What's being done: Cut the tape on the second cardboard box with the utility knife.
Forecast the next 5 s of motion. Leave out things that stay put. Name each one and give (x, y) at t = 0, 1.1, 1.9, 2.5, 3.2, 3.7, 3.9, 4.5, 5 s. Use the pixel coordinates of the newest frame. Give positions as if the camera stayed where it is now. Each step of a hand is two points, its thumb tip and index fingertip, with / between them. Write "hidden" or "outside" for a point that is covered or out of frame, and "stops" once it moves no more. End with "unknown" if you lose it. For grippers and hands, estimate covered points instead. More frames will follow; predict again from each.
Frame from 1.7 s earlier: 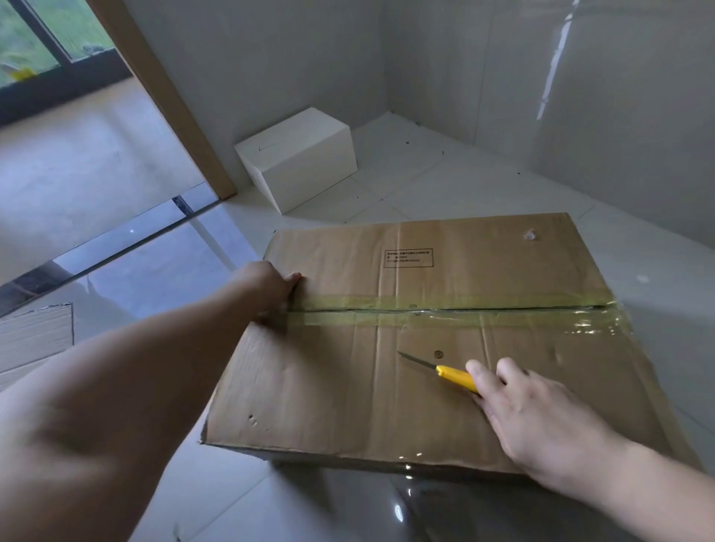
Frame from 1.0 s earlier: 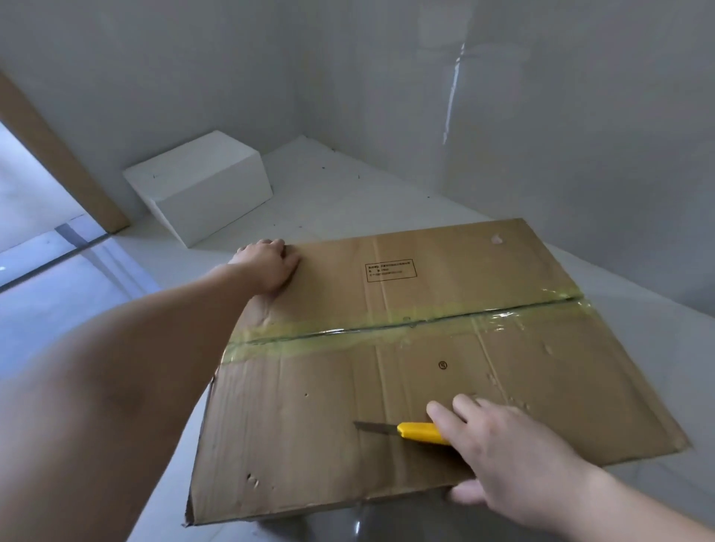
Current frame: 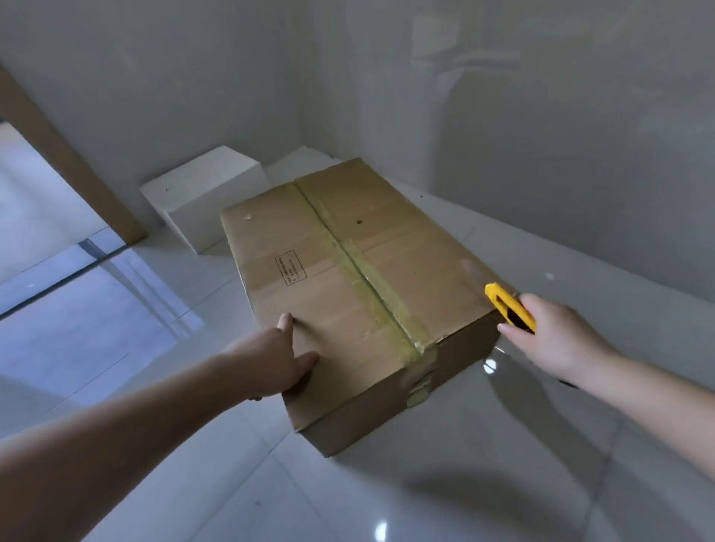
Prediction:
large brown cardboard box: (357, 296) (372, 283) stops
yellow utility knife: (514, 311) (530, 352) (520, 371) (510, 385) (505, 407) (505, 408) (499, 420) (480, 439) (455, 514)
left hand: (317, 350)/(287, 310) (414, 399)/(374, 366) (417, 383)/(396, 383) (416, 380)/(395, 383) (416, 379)/(396, 383) (417, 378)/(396, 384) (416, 377)/(395, 383) (421, 374)/(394, 381) (408, 348)/(378, 358)
right hand: (501, 324)/(524, 329) (530, 320)/(521, 336) (516, 337)/(507, 349) (505, 347)/(495, 361) (489, 370)/(497, 390) (486, 370)/(497, 390) (477, 382)/(489, 400) (452, 404)/(461, 420) (415, 474)/(427, 491)

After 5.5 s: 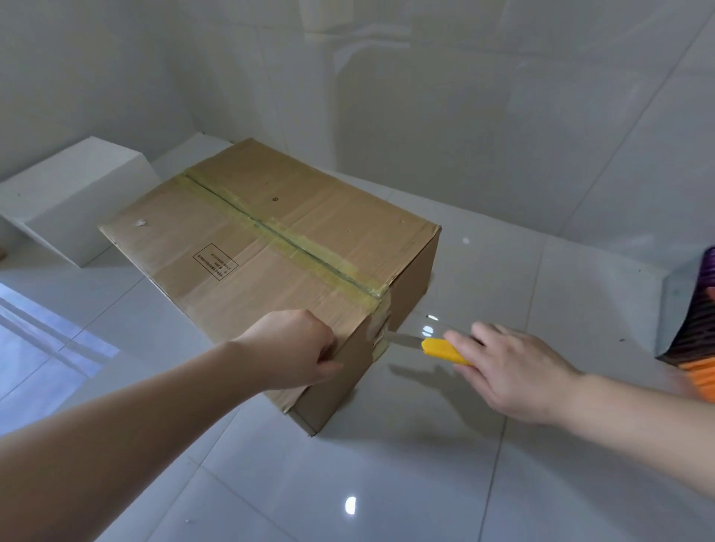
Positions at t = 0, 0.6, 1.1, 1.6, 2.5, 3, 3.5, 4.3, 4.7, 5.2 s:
large brown cardboard box: (277, 268) (296, 285) (321, 299) (308, 293) stops
yellow utility knife: (449, 352) (429, 286) (357, 251) (249, 218) (201, 215) (196, 222) (192, 222) (211, 226) (219, 227) (234, 232)
left hand: (343, 357)/(309, 358) (391, 375)/(370, 377) (208, 257)/(196, 252) (143, 233)/(140, 227) (161, 225)/(175, 235) (160, 224)/(173, 234) stops
right hand: (461, 370)/(459, 352) (419, 295)/(426, 283) (359, 258)/(376, 269) (255, 222)/(265, 232) (206, 217)/(219, 221) (199, 223)/(212, 226) (197, 224)/(207, 226) (216, 228)/(229, 228) (225, 226)/(237, 228) (239, 232)/(252, 234)

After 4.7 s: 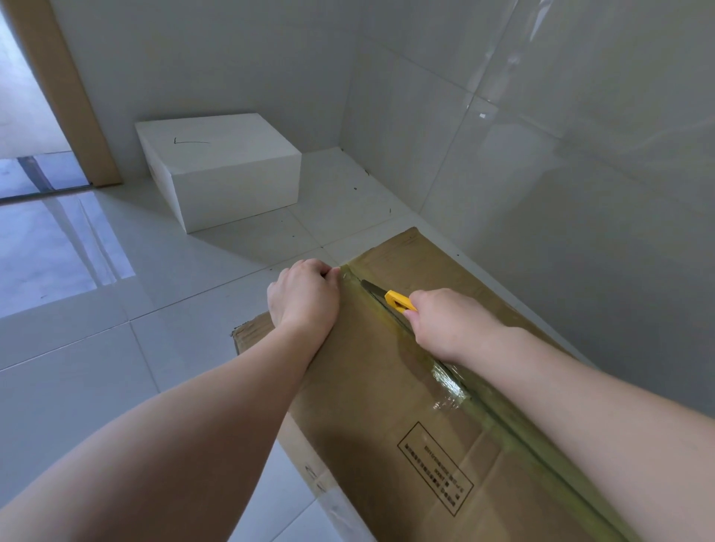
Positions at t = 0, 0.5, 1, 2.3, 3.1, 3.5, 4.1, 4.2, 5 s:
yellow utility knife: (401, 303) (418, 320) (447, 346) (540, 428) (623, 511) outside outside outside outside
left hand: (330, 261)/(332, 273) (328, 262)/(330, 270) (375, 295)/(385, 283) (425, 365)/(450, 346) (472, 403)/(488, 391) (517, 455)/(530, 448) (576, 501)/(589, 494) (597, 514)/(611, 508) outside
right hand: (407, 305)/(422, 315) (424, 323)/(439, 333) (452, 345)/(467, 360) (534, 419)/(563, 444) (616, 503)/(646, 526) outside outside outside outside

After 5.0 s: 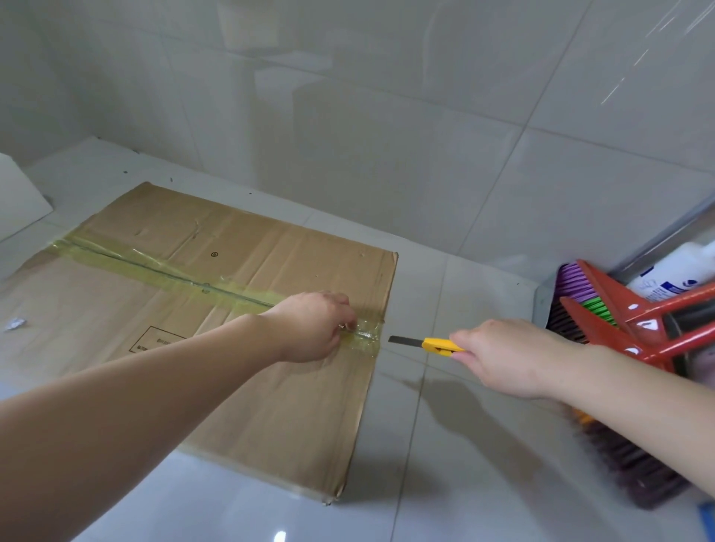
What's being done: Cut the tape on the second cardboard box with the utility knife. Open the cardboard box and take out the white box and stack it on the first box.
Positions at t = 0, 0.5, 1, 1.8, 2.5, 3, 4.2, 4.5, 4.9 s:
large brown cardboard box: (207, 318) (207, 318) (207, 318) (207, 318) (207, 318) (240, 344) (255, 350) (231, 335) (194, 323)
yellow utility knife: (445, 348) (444, 313) (446, 289) (450, 280) (453, 293) stops
left hand: (335, 326)/(354, 324) (339, 324)/(351, 327) (350, 311)/(358, 320) (439, 283)/(426, 279) (314, 299)/(331, 306) (279, 307)/(295, 307) (126, 442)/(47, 437) (54, 417)/(53, 376) (76, 315)/(78, 331)
right hand: (449, 350)/(465, 353) (432, 308)/(447, 325) (443, 284)/(439, 275) (451, 283)/(445, 280) (364, 223)/(362, 217) (304, 317)/(290, 278) (298, 240)/(305, 213) (285, 254)/(302, 227) (235, 262)/(250, 273)

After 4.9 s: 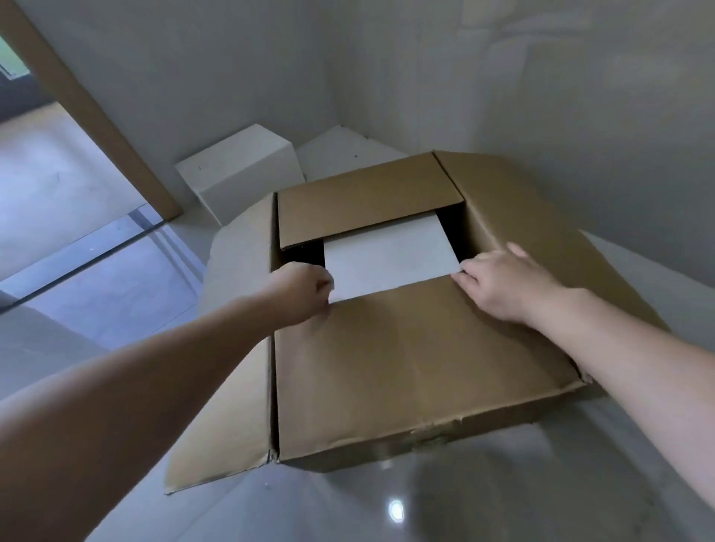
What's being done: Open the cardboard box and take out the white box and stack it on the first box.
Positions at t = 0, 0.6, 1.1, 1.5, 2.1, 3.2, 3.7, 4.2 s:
large brown cardboard box: (397, 313) (403, 328) (395, 340) (409, 391) (410, 405) (418, 351) (433, 357) (433, 357)
white box with two red labels: (391, 257) (391, 257) (391, 257) (391, 257) (391, 257) (391, 257) (411, 353) (413, 352)
left hand: (320, 285)/(318, 297) (462, 423)/(416, 428) (422, 493)/(406, 446) outside (387, 350)/(368, 343) (331, 229)/(318, 205) (330, 321)/(358, 343) (373, 352)/(363, 361)
right hand: (455, 267)/(464, 280) (564, 412)/(522, 385) (472, 475)/(476, 430) outside (419, 357)/(426, 322) (382, 246)/(399, 208) (436, 325)/(478, 315) (429, 329)/(452, 339)

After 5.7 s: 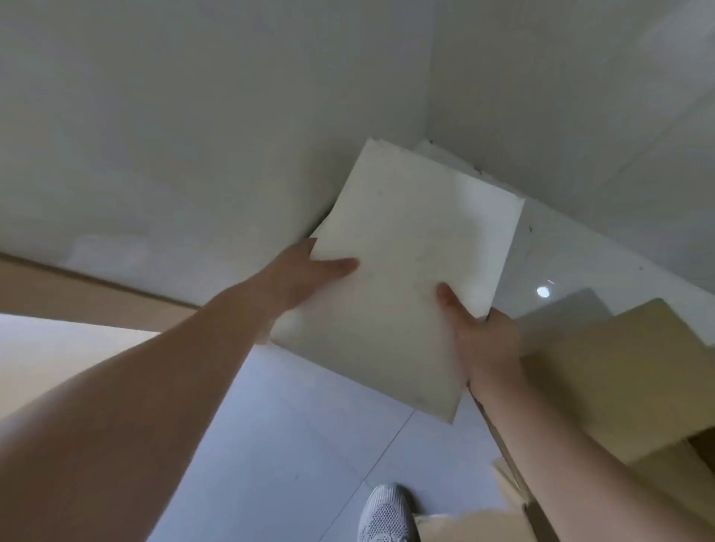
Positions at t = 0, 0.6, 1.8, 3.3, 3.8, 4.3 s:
white box with two red labels: (400, 274) (367, 263) (381, 211) (415, 164) (414, 164) (456, 193)
white box with pen marks: hidden hidden (347, 276) (377, 221) (381, 220) (435, 228)
left hand: (358, 264)/(353, 253) (257, 271)/(254, 265) (400, 282)/(363, 274) (440, 223)/(387, 210) (443, 229)/(403, 228) (452, 272)/(430, 258)
right hand: (437, 286)/(443, 307) (436, 278)/(413, 294) (397, 238)/(430, 209) (429, 196)/(449, 146) (432, 189)/(457, 155) (593, 237)/(614, 200)

